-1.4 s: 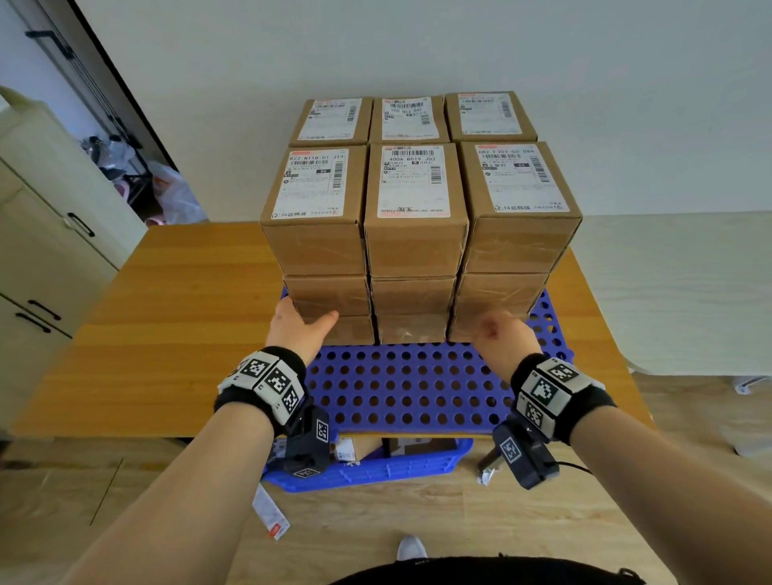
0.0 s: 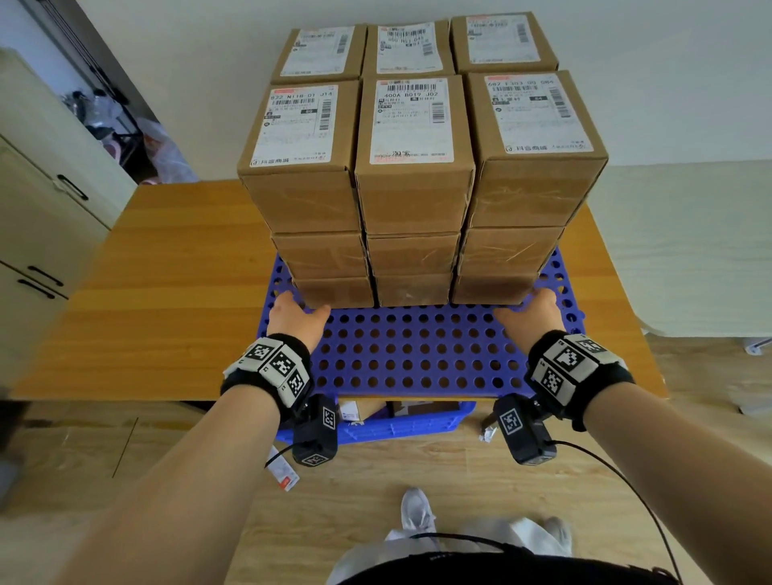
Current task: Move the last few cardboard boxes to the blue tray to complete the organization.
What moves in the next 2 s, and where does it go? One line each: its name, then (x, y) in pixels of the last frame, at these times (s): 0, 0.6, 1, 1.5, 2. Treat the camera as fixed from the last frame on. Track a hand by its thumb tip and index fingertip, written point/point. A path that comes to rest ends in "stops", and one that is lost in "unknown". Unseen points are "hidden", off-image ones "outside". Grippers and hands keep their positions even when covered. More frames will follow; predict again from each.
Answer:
left hand: (325, 302)/(289, 289) (372, 303)/(368, 288) (388, 289)/(392, 283) (409, 207)/(416, 202) (417, 201)/(409, 134)
right hand: (498, 308)/(526, 295) (446, 308)/(442, 293) (435, 288)/(428, 280) (443, 210)/(429, 204) (450, 214)/(451, 138)

